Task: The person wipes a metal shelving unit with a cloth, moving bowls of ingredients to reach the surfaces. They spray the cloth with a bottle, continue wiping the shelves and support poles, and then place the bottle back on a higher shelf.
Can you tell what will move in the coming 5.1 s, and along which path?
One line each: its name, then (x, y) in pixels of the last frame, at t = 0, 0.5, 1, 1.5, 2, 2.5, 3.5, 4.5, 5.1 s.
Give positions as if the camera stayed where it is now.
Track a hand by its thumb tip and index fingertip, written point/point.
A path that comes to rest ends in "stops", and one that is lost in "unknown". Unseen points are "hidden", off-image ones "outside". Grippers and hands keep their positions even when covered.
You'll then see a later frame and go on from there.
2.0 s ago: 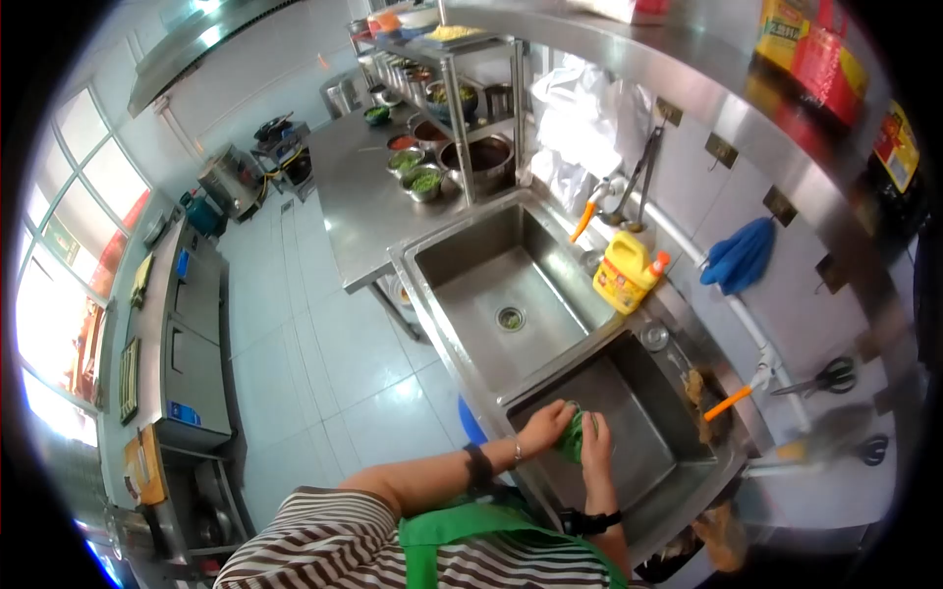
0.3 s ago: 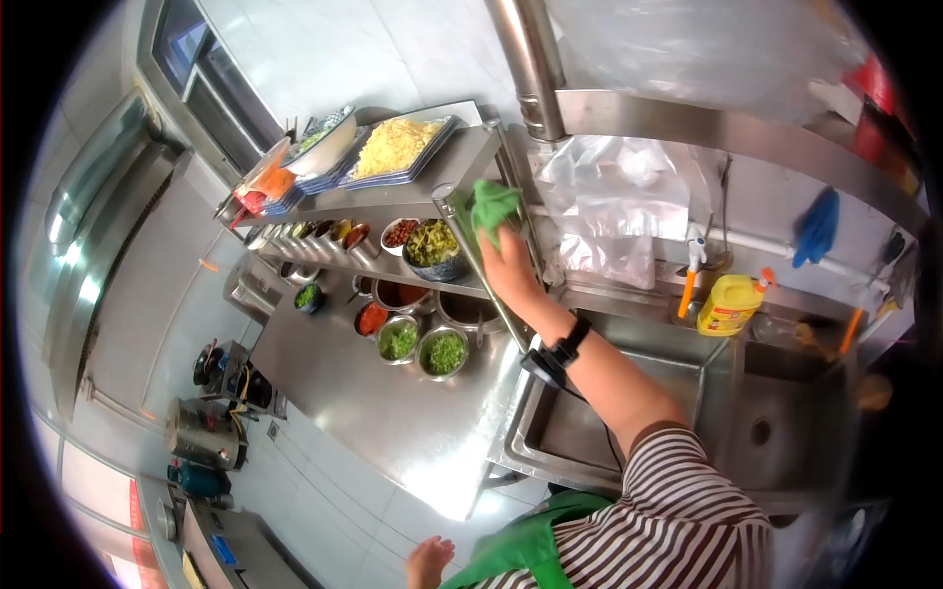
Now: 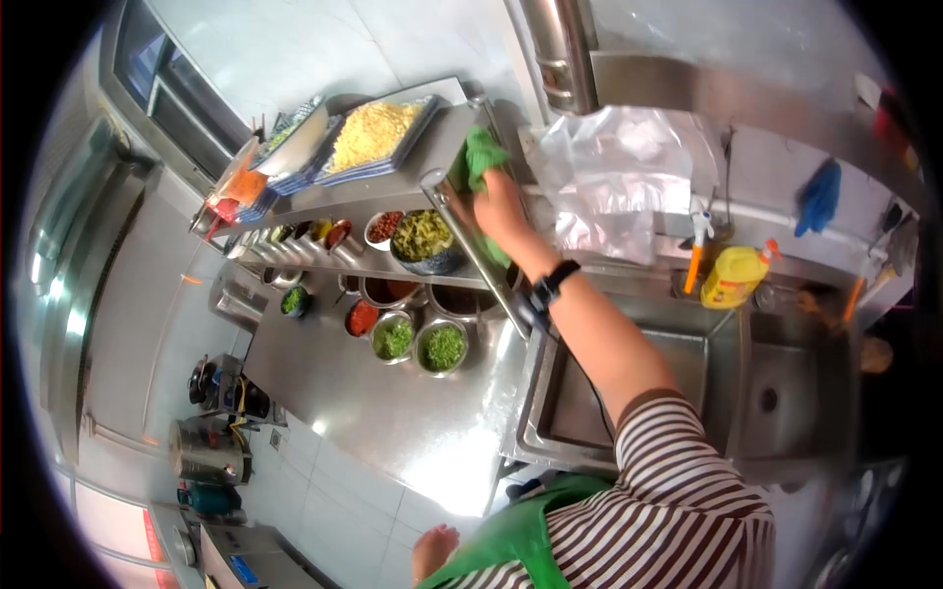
green cloth: (477, 159) (479, 164) (488, 135) (490, 129) (488, 123) (481, 148) (495, 206) (505, 232) (513, 238)
left hand: (443, 529)/(444, 524) (411, 492)/(421, 488) (423, 517)/(430, 512) (430, 524)/(429, 517) (433, 522)/(430, 513) (421, 506)/(429, 505) (432, 511)/(430, 506) (439, 534)/(436, 527) (439, 527)/(433, 518)
right hand: (480, 183)/(474, 169) (479, 178)/(476, 164) (482, 162)/(478, 147) (486, 161)/(479, 146) (484, 150)/(481, 139) (486, 173)/(478, 163) (503, 194)/(490, 172) (517, 244)/(504, 229) (527, 248)/(515, 240)

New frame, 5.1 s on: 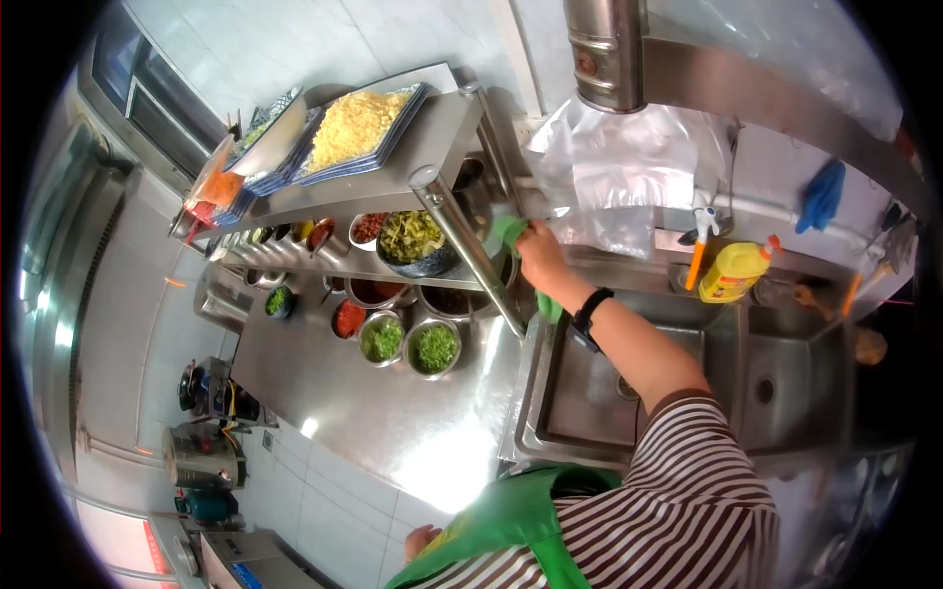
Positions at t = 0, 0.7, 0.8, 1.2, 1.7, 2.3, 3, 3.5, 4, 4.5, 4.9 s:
green cloth: (508, 236) (495, 224) (497, 223) (475, 215) (514, 247) (512, 278) (500, 234) (518, 214) (505, 284) (509, 208) (517, 305)
left hand: (440, 532)/(434, 522) (433, 520)/(438, 516) (436, 524)/(438, 512) (446, 543)/(445, 538) (437, 531)/(435, 524) (443, 540)/(437, 532) (446, 536)/(442, 530) (445, 536)/(439, 528) (432, 495)/(438, 494) (439, 543)/(436, 538) (427, 506)/(432, 503)
right hand: (524, 246)/(511, 238) (517, 240)/(506, 234) (517, 235)/(506, 230) (500, 224)/(492, 224) (505, 219)/(493, 202) (506, 247)/(489, 241) (513, 237)/(499, 224) (523, 211)/(516, 198) (512, 286)/(504, 267) (510, 200)/(515, 196) (502, 264)/(508, 257)

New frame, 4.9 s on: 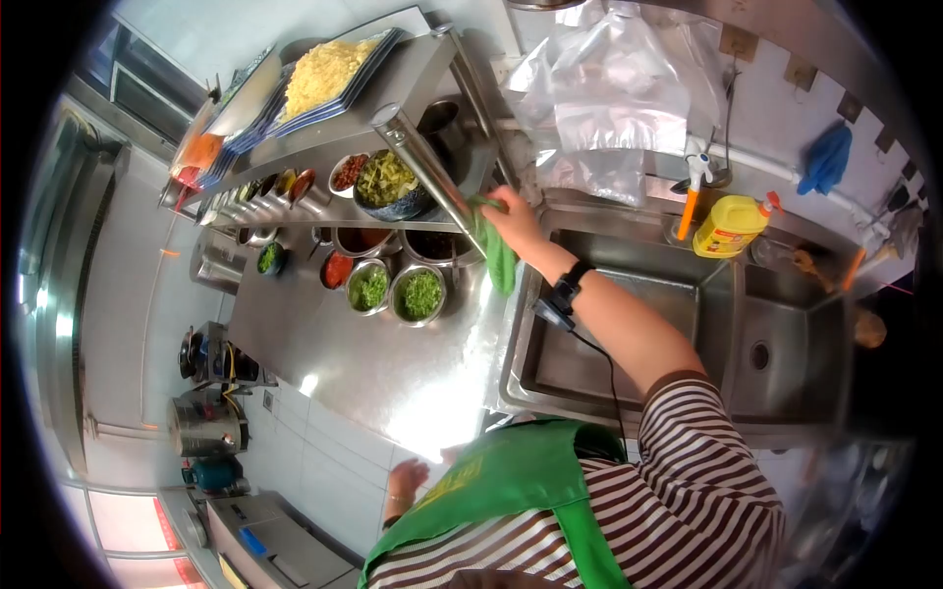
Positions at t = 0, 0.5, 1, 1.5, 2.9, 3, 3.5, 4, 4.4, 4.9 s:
green cloth: (497, 247) (486, 265) (518, 291) (493, 278) (477, 236) (479, 235) (480, 236) (447, 205) (455, 228) (405, 200)
left hand: (413, 457)/(418, 455) (410, 475)/(416, 474) (422, 489)/(429, 486) (417, 483)/(423, 481) (408, 478)/(416, 475) (409, 479)/(416, 476) (412, 470)/(417, 468) (409, 468)/(415, 466) (408, 467)/(412, 467) (410, 461)/(415, 459)
right hand: (480, 205)/(487, 198) (466, 238)/(487, 228) (490, 260)/(503, 250) (472, 253)/(486, 242) (458, 201)/(462, 188) (459, 202)/(461, 191) (458, 200)/(459, 193) (443, 157)/(444, 150) (451, 205)/(461, 193) (390, 152)/(413, 100)

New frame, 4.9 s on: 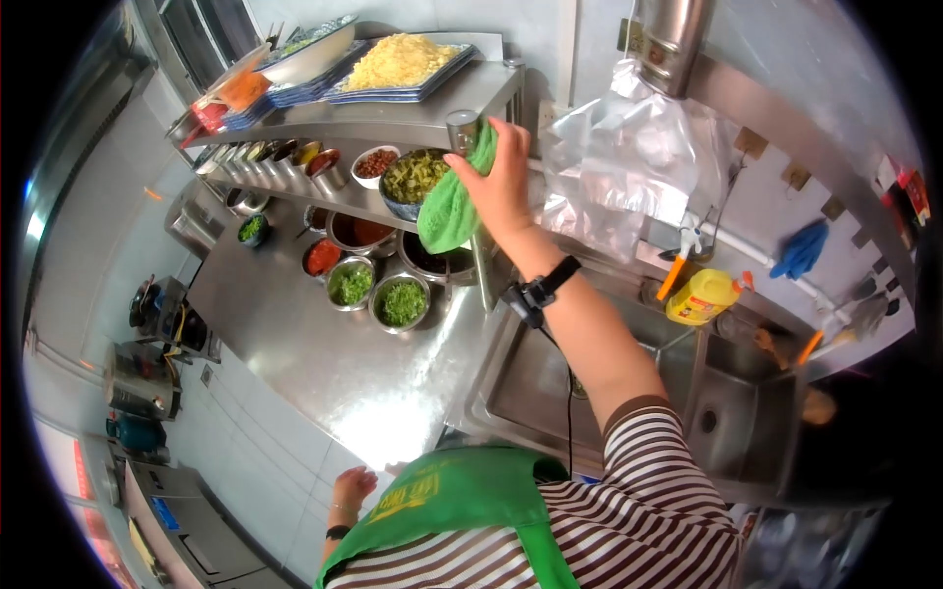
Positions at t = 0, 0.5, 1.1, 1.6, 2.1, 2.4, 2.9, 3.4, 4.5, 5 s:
green cloth: (454, 199) (467, 201) (486, 231) (475, 154) (504, 146) (517, 166) (501, 252) (520, 110) (523, 176) (528, 166)
left hand: (360, 465)/(365, 464) (355, 470)/(362, 467) (364, 469)/(367, 465) (357, 458)/(361, 460) (360, 396)/(365, 394) (403, 364)/(409, 359) (462, 337)/(477, 316) (469, 342)/(477, 338) (427, 207)/(417, 200) (391, 178)/(393, 169)
right hand: (453, 152)/(493, 114) (452, 195)/(484, 184) (486, 213)/(495, 198) (456, 133)/(466, 109) (512, 117)/(510, 102) (513, 146)/(513, 134) (499, 221)/(507, 208) (512, 113)/(522, 104) (514, 176)/(529, 170) (523, 167)/(534, 154)

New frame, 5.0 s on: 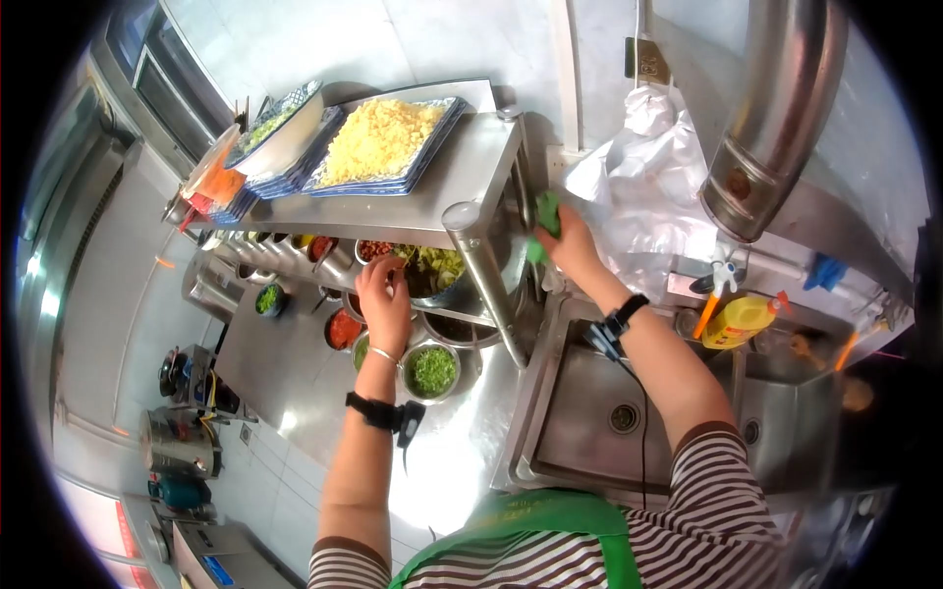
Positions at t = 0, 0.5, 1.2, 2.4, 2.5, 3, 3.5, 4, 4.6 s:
green cloth: (544, 225) (535, 263) (530, 262) (541, 275) (547, 275) (553, 280) (547, 282) (549, 291) (555, 295)
left hand: (397, 269)/(397, 259) (432, 255)/(431, 243) (444, 273)/(437, 254) (470, 288)/(441, 258) (470, 289)/(440, 257) (437, 275)/(434, 259) (419, 253)/(420, 245) (423, 243)/(424, 232) (435, 265)/(415, 238)
right hand: (538, 228)/(548, 209) (541, 271)/(541, 246) (527, 258)/(530, 234) (537, 272)/(540, 253) (543, 272)/(547, 253) (548, 276)/(551, 259) (544, 278)/(549, 262) (545, 287)/(548, 269) (552, 286)/(557, 269)

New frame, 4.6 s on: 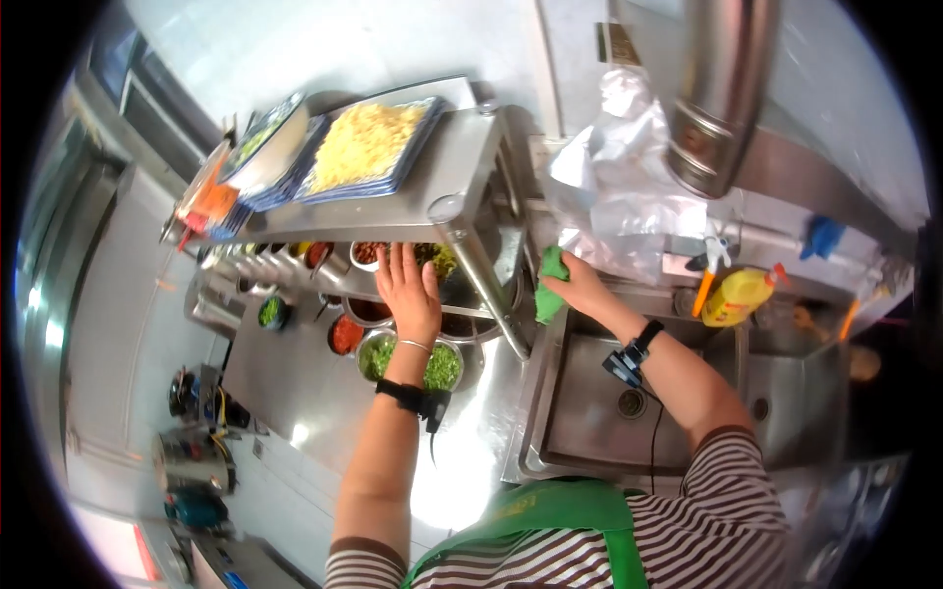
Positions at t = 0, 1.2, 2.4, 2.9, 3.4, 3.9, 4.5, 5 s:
green cloth: (550, 283) (538, 249) (485, 436) (499, 438) (558, 462) (683, 444) (744, 415) (755, 390)
left hand: (428, 261)/(407, 236) (511, 384)/(507, 362) (461, 421)/(472, 418) (489, 426)/(503, 423) (548, 439)/(553, 436) (650, 436)/(687, 409) (734, 411)/(728, 437) (753, 361)/(751, 347)
right hand: (545, 274)/(550, 257) (541, 248)/(534, 244) (486, 439)/(484, 429) (568, 392)/(572, 388) (811, 365)/(810, 366) unknown

